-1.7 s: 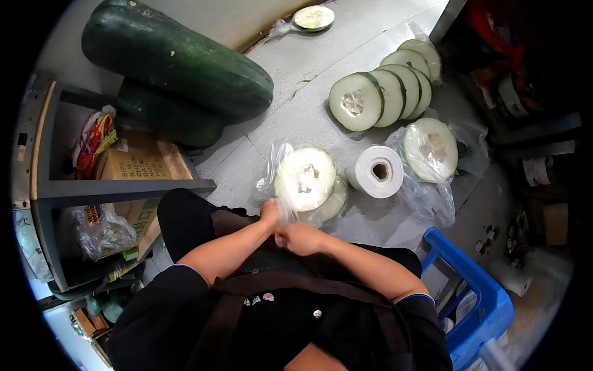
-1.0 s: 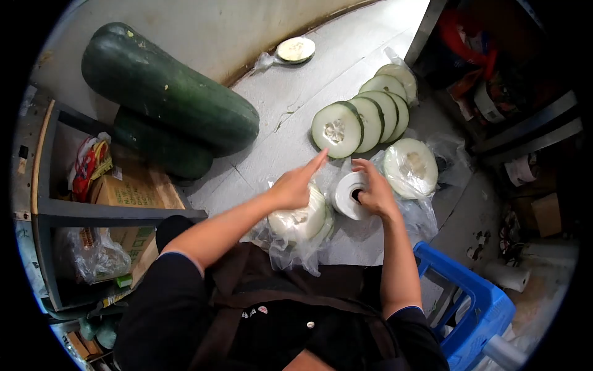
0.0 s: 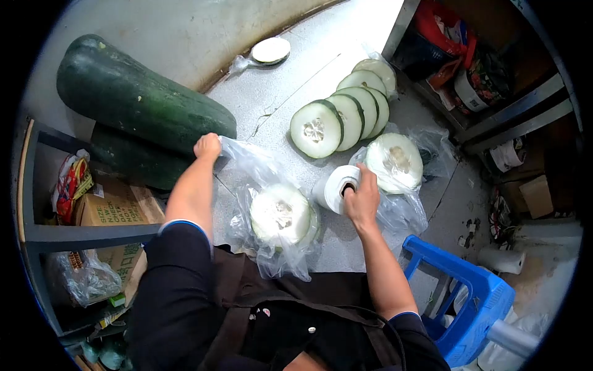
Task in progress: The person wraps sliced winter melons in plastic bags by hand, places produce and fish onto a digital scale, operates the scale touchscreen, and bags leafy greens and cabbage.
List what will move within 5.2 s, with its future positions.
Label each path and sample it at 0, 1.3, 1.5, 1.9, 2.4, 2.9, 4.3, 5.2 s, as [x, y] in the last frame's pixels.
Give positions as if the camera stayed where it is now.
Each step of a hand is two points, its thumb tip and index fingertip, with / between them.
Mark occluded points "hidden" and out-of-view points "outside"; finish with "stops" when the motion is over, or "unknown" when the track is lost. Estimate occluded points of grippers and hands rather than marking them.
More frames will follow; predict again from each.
round winter melon slice: [316, 129] [316, 129] [316, 129] [316, 129] [316, 129] [317, 130] [259, 235] [278, 214]
clear plastic bag: [255, 164] [294, 166] [304, 173] [317, 184] [304, 169] [299, 170] [288, 156] [269, 215]
left hand: [218, 138]/[217, 141] [308, 175]/[307, 160] [288, 157]/[285, 158] [326, 166]/[323, 167] [276, 127]/[278, 129] [301, 124]/[294, 122] [225, 182]/[247, 179] [251, 236]/[255, 235]
right hand: [354, 188]/[361, 166] [313, 166]/[322, 171] [326, 169]/[342, 177] [332, 161]/[342, 177] [331, 170]/[338, 182] [318, 192]/[329, 197] [296, 169]/[306, 180] [233, 260]/[244, 261]

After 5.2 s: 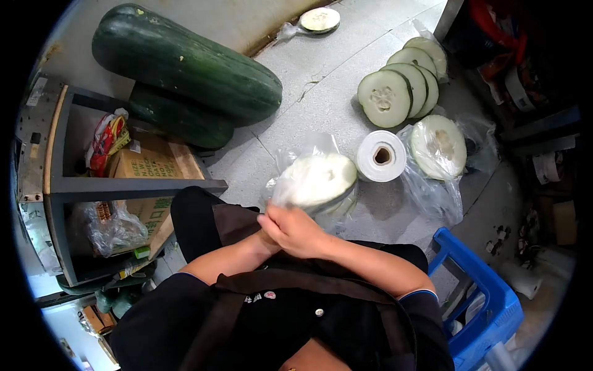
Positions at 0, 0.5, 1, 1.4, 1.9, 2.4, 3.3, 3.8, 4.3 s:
clear plastic bag: [306, 181] [313, 197] stops
clear plastic bag: hidden hidden hidden [335, 133] [288, 75] [332, 106] [359, 108] [391, 132] [414, 118]
left hand: [284, 199]/[289, 200] [271, 156]/[266, 140] [357, 141]/[364, 136] [300, 119]/[300, 118] [277, 27]/[284, 24] [346, 63]/[367, 64] [377, 129]/[370, 126] [404, 118]/[398, 119] [350, 76]/[351, 78]
right hand: [261, 219]/[272, 222] [379, 156]/[399, 139] [389, 158]/[406, 125] [393, 149]/[403, 130] [394, 149]/[403, 130] [371, 116]/[378, 107] [389, 129]/[380, 136] [413, 135]/[405, 140] [484, 162]/[474, 157]

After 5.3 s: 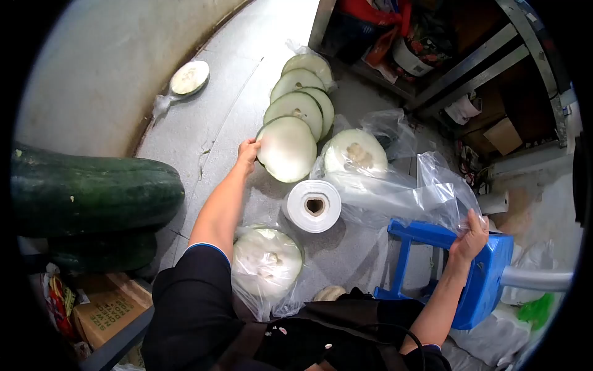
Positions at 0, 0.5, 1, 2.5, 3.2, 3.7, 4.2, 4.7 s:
white roll of plastic bags: [313, 206] [313, 206] [313, 206] [313, 206] [305, 217] [300, 213] [318, 200] [305, 205]
round winter melon slice: [286, 148] [269, 125] [382, 211] [365, 152] stops
clear plastic bag: [422, 193] [416, 143] [398, 108] [365, 163] stops
clear plastic bag: hidden hidden hidden hidden hidden hidden [258, 200] [218, 184]
left hand: [265, 137]/[261, 139] [213, 71]/[235, 72] [359, 151]/[369, 152] [280, 201]/[317, 174] [286, 232]/[316, 189] [285, 227]/[308, 178] [210, 196]/[213, 192] [208, 124]/[223, 118]
right hand: [476, 208]/[475, 211] [482, 139]/[475, 130] [482, 176]/[486, 154] [334, 209]/[352, 183] [320, 209]/[327, 192] [308, 211]/[307, 180] [330, 197]/[338, 175] [301, 177]/[316, 141]

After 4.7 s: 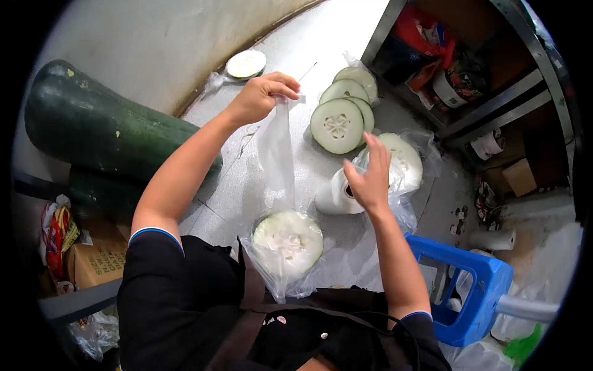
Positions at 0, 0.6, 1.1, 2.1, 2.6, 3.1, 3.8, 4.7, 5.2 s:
round winter melon slice: [337, 125] [337, 125] [337, 125] [337, 127] [316, 133] [245, 157] [293, 215] [279, 160] [287, 179]
clear plastic bag: [278, 153] [310, 166] [307, 165] [328, 150] [325, 160] [332, 157] [334, 148] [279, 168] [286, 181]
left hand: [282, 101]/[297, 98] [309, 178]/[308, 181] [315, 149]/[312, 146] [323, 120]/[321, 118] [310, 109]/[298, 112] [214, 103]/[240, 104] [256, 153]/[287, 161] [256, 152]/[247, 162] [278, 163]/[292, 141]
right hand: [351, 162]/[368, 135] [326, 139]/[326, 146] [322, 152]/[318, 156] [347, 169]/[357, 178] [352, 168]/[360, 173] [360, 136]/[358, 131] [374, 167]/[376, 160] [290, 162]/[288, 167] [363, 190]/[370, 175]

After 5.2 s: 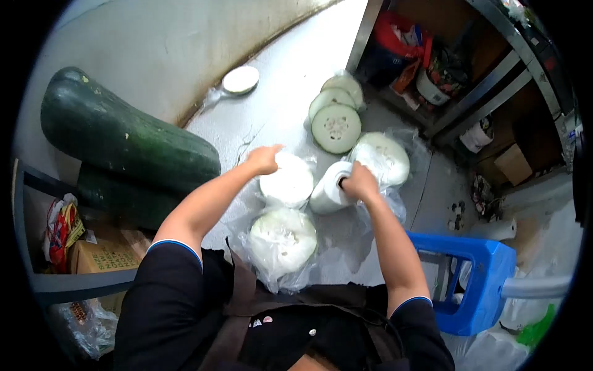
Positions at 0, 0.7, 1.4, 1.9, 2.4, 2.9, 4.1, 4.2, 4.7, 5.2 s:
round winter melon slice: [335, 128] [335, 128] [335, 128] [335, 128] [335, 128] [335, 128] [335, 128] [335, 128] [339, 129] [322, 151]
clear plastic bag: hidden [311, 168] [271, 188] [272, 117] [286, 137] [289, 142] [336, 112] [369, 121] [455, 172] [412, 155]
left hand: [270, 163]/[282, 143] [301, 184]/[312, 174] [246, 157]/[248, 158] [287, 95]/[298, 92] [289, 78]/[304, 39] [307, 119]/[300, 119] [316, 93]/[318, 86] [308, 97]/[312, 90] [325, 125]/[324, 128] [310, 134]/[307, 140]
right hand: [349, 182]/[355, 169] [341, 181]/[351, 152] [339, 178]/[343, 161] [315, 128]/[347, 95] [331, 125]/[330, 129] [313, 111]/[310, 120] [392, 84]/[388, 95] [443, 96]/[433, 99] [474, 192]/[483, 190] [432, 140]/[434, 145]

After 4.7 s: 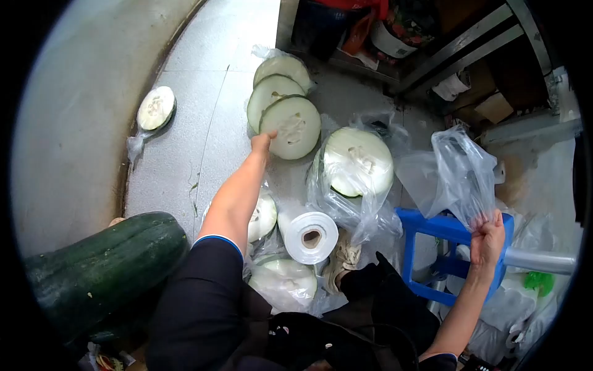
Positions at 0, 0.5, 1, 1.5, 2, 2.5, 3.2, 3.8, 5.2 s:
white roll of plastic bags: [310, 237] [310, 237] [310, 237] [310, 237] [296, 238] [301, 238] [306, 218] stops
round winter melon slice: [291, 127] [281, 165] [239, 179] [225, 183] [244, 218] [242, 230] stops
clear plastic bag: [454, 176] [403, 173] [324, 123] [237, 189] [240, 230] [236, 241] stops
clear plastic bag: hidden hidden hidden hidden hidden hidden [242, 211] [205, 205] [413, 149]
left hand: [274, 131]/[273, 131] [260, 152]/[259, 157] [196, 137]/[208, 128] [188, 203]/[191, 197] [218, 233]/[219, 236] [204, 239]/[203, 209] [198, 213]/[202, 209] [187, 156]/[213, 128] [257, 118]/[247, 120]
right hand: [482, 220]/[491, 217] [431, 160]/[434, 165] [294, 103]/[295, 115] [222, 255]/[226, 248] [310, 239]/[311, 210] [311, 235]/[290, 203] [322, 216]/[309, 181] [285, 187]/[303, 125] [473, 193]/[475, 176]

